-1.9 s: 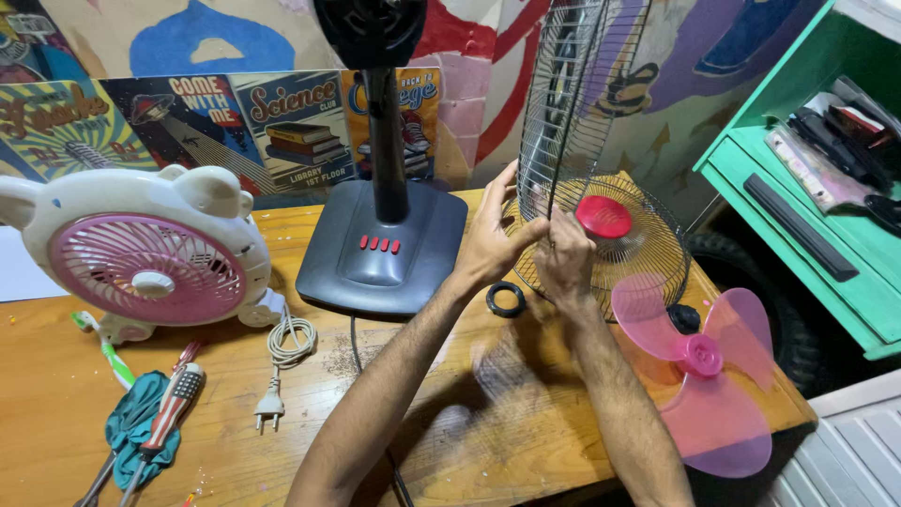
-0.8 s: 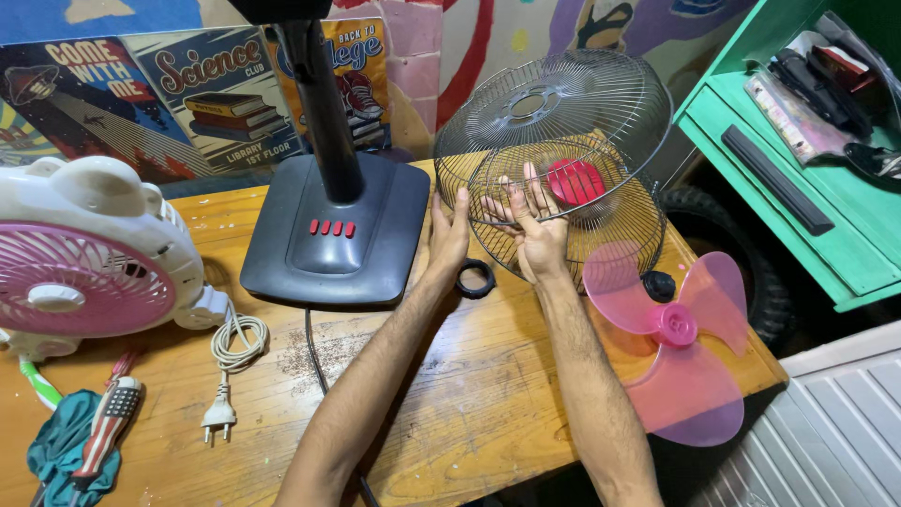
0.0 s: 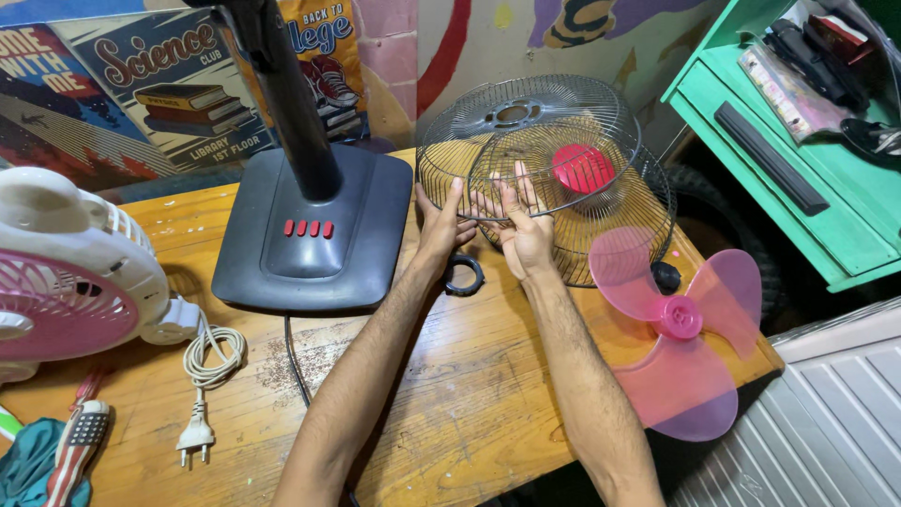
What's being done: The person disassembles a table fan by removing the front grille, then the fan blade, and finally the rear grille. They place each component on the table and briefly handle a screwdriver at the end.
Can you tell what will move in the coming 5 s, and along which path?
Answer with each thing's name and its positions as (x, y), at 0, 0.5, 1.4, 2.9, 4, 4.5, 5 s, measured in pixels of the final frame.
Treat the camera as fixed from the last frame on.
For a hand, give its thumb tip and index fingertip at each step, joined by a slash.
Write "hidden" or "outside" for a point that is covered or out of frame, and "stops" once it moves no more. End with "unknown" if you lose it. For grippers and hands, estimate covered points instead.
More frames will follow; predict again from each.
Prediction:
black wire rear fan grille: (528, 145) (526, 152) (524, 161) (528, 169) stops
black plastic locking ring: (462, 275) (462, 275) (462, 275) (475, 285) (562, 302) (574, 299) (574, 299)
left hand: (456, 184)/(416, 183) (462, 181)/(419, 180) (465, 194)/(423, 185) (478, 305)/(468, 262) (559, 329)/(555, 289) (515, 313)/(511, 279) (338, 279)/(323, 261)
right hand: (512, 191)/(519, 164) (517, 193)/(524, 167) (516, 206)/(494, 218) (478, 286)/(478, 270) (574, 323)/(569, 307) (521, 315)/(518, 287) (372, 276)/(365, 245)

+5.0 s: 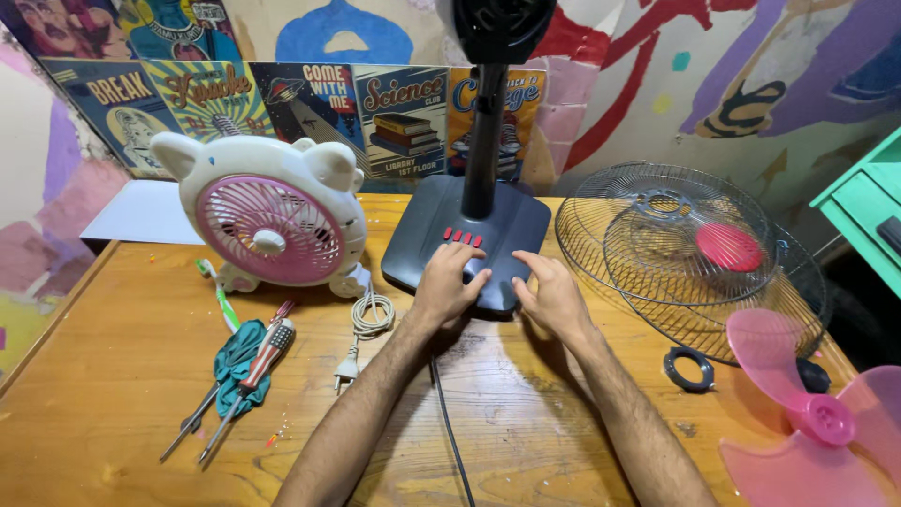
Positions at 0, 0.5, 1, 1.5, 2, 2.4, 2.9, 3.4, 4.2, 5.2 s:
screwdriver with American flag handle: (258, 370) (258, 370) (258, 370) (258, 370) (258, 370) (258, 370) (281, 342) (283, 287) (301, 282) (299, 275)
teal cloth: (239, 366) (239, 366) (239, 366) (239, 366) (239, 366) (257, 354) (265, 348) (270, 348) (269, 350) (281, 369)
left hand: (489, 273)/(482, 255) (452, 276)/(447, 262) (421, 334)/(436, 320) (411, 326)/(412, 307) (301, 329)/(294, 313) (264, 330)/(257, 316) (262, 329)/(255, 316) (256, 322)/(247, 311) (274, 347)/(272, 336) (296, 430)/(287, 421)
right hand: (513, 281)/(516, 253) (480, 266)/(479, 246) (442, 317)/(450, 313) (441, 336)/(453, 328) (374, 322)/(380, 313) (312, 330)/(276, 320) (320, 324)/(290, 311) (341, 287)/(301, 262) (334, 289)/(322, 263) (336, 288)/(327, 262)

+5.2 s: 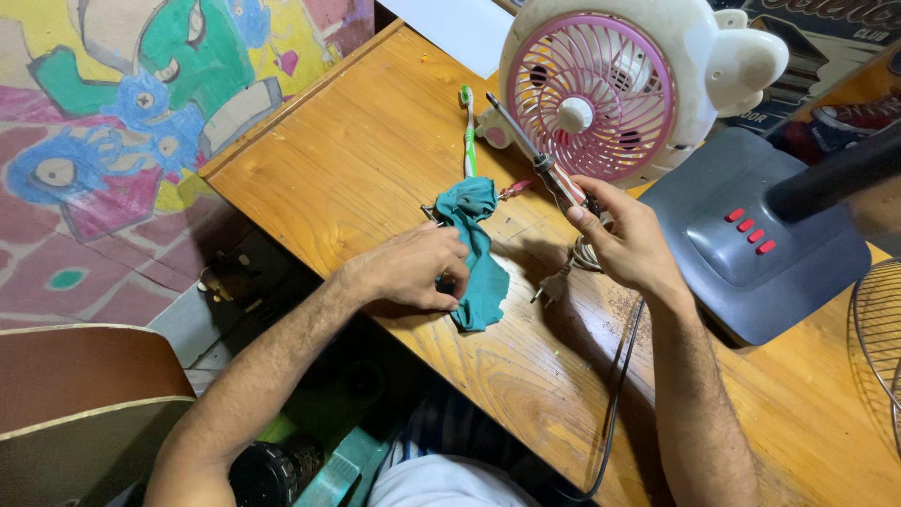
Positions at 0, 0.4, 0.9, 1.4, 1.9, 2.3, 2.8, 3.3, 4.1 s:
screwdriver with American flag handle: (558, 180) (584, 165) (701, 197) outside outside outside outside outside outside
teal cloth: (477, 256) (469, 283) (482, 259) stops
black table fan body with red buttons: (805, 193) (805, 193) (805, 193) (805, 193) (805, 193) (830, 178) (817, 177) (812, 176) (827, 177)
left hand: (452, 314)/(448, 301) (502, 237)/(494, 229) (661, 179)/(664, 154) (869, 208)/(872, 194) outside outside outside outside outside
right hand: (570, 212)/(574, 178) (591, 207)/(581, 175) (673, 239)/(667, 196) (843, 274)/(855, 223) outside outside outside outside outside

